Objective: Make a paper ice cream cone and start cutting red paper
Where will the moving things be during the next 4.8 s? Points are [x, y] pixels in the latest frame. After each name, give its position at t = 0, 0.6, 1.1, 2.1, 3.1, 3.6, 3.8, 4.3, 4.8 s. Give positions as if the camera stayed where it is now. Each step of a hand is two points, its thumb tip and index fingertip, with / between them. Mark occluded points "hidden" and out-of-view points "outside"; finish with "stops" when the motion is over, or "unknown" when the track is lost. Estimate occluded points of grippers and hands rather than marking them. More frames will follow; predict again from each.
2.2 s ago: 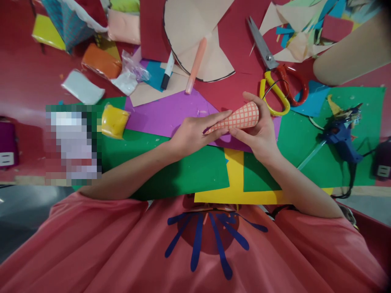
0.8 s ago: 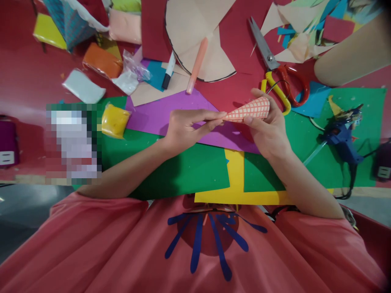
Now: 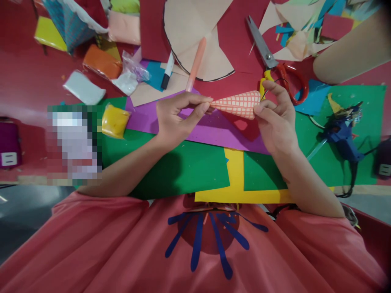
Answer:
orange grid-patterned paper cone: [241, 105] [243, 105] [246, 110] [206, 118] [212, 132] [211, 132] [208, 127] stops
blue hot glue gun: [341, 132] [341, 132] [341, 132] [341, 132] [343, 130] [376, 104] [298, 100] [274, 116] [272, 115]
left hand: [210, 103]/[214, 102] [211, 106]/[214, 104] [214, 115]/[219, 111] [203, 93]/[214, 109] [221, 112]/[224, 122] [222, 113]/[225, 120] [219, 106]/[220, 113] [219, 105]/[223, 113] [220, 108]/[225, 115]
right hand: [252, 106]/[267, 83] [257, 98]/[254, 107] [250, 105]/[250, 108] [267, 124]/[265, 136] [329, 146]/[345, 131] [330, 128]/[312, 131] [268, 116]/[266, 122] [249, 123]/[254, 130] [247, 123]/[253, 130]

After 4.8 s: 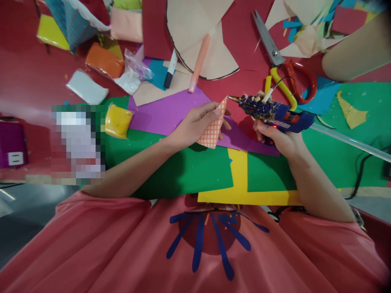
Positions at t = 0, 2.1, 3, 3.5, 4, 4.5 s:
blue hot glue gun: [280, 115] [289, 113] [287, 118] [281, 118] [287, 115] [282, 120]
right hand: [253, 123]/[258, 130] [262, 125]/[262, 130] [259, 129]/[261, 131] [256, 129]/[259, 132] [260, 122]/[260, 128] [256, 133]/[259, 136]

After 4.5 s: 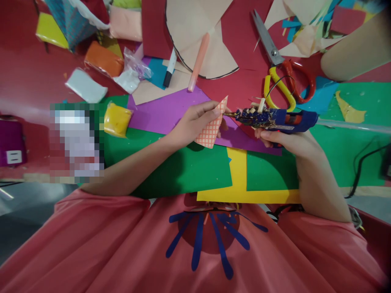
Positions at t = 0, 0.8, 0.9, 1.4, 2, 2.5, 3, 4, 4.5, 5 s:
orange grid-patterned paper cone: [211, 129] [213, 130] [213, 130] [216, 135] [214, 137] [214, 138] [210, 146] [204, 150] [206, 151] [209, 151]
blue hot glue gun: [280, 120] [363, 135] [367, 131] [352, 131] stops
left hand: [223, 106]/[226, 115] [227, 107]/[226, 118] [227, 108]/[225, 118] [229, 111]/[228, 122] [233, 121]/[227, 130] [228, 137]/[229, 134] [229, 144]/[228, 145] [228, 146]/[226, 157] [229, 146]/[226, 155] [229, 146]/[228, 152]
right hand: [255, 132]/[258, 135] [332, 150]/[364, 150] [334, 151]/[363, 147] [252, 132]/[249, 124] [228, 131]/[230, 121] [230, 125]/[230, 122] [228, 129]/[232, 129] [233, 139]/[232, 139] [231, 133]/[236, 136] [240, 109]/[247, 118]

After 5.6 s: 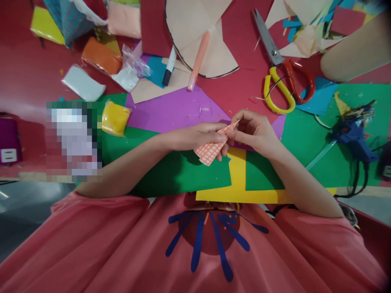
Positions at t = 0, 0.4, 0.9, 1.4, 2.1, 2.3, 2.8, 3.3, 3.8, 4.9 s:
orange grid-patterned paper cone: [214, 144] [213, 149] [211, 153] [211, 152] [213, 150] [213, 148] [220, 136] [222, 135] [226, 145] [232, 150]
left hand: [231, 142]/[229, 141] [232, 145]/[228, 149] [227, 150]/[228, 158] [228, 150]/[229, 157] [229, 149]/[230, 154] [227, 149]/[229, 152] [231, 121]/[239, 134] [223, 104]/[220, 115] [227, 110]/[216, 120] [232, 121]/[228, 121]
right hand: [225, 134]/[233, 129] [226, 136]/[233, 136] [228, 130]/[235, 143] [242, 110]/[245, 125] [230, 127]/[234, 131] [232, 121]/[236, 128] [251, 107]/[237, 119] [219, 136]/[227, 133] [220, 133]/[225, 137] [226, 133]/[232, 139]

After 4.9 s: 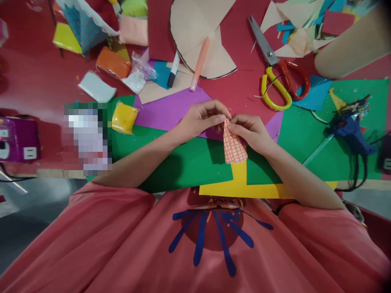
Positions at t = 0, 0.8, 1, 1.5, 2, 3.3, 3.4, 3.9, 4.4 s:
orange grid-patterned paper cone: [233, 144] [236, 141] [237, 128] [245, 103] [243, 108] [243, 110] [243, 112] [239, 108] [237, 119]
left hand: [232, 117]/[228, 118] [233, 121]/[230, 119] [226, 110]/[222, 110] [216, 104]/[214, 103] [218, 110]/[216, 107] [221, 117]/[222, 113] [222, 121]/[222, 111] [219, 116]/[221, 112] [225, 114]/[222, 118]
right hand: [227, 127]/[232, 134] [227, 126]/[232, 131] [244, 106]/[238, 115] [245, 108]/[247, 113] [250, 101]/[250, 118] [246, 104]/[248, 128] [246, 105]/[246, 128] [247, 103]/[247, 114] [238, 119]/[234, 108]

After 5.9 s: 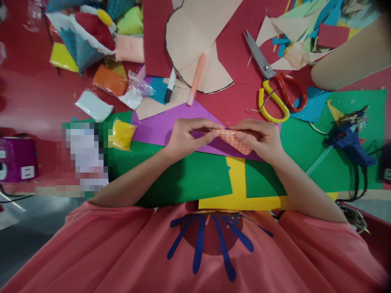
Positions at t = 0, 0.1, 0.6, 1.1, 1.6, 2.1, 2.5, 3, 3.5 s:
orange grid-patterned paper cone: [236, 139] [236, 140] [237, 139] [238, 137] [238, 133] [238, 133] [237, 134] [239, 137] [243, 129]
left hand: [219, 133]/[223, 129] [219, 133]/[223, 131] [216, 131]/[221, 128] [214, 127]/[215, 127] [218, 129]/[217, 126] [217, 129]/[217, 127] [217, 127]/[218, 127] [217, 127]/[217, 125] [212, 125]/[215, 126]
right hand: [233, 136]/[226, 131] [233, 135]/[226, 132] [235, 134]/[228, 130] [238, 132]/[231, 129] [237, 138]/[231, 127] [237, 139]/[230, 128] [236, 139]/[228, 129] [237, 134]/[231, 129] [254, 117]/[243, 113]

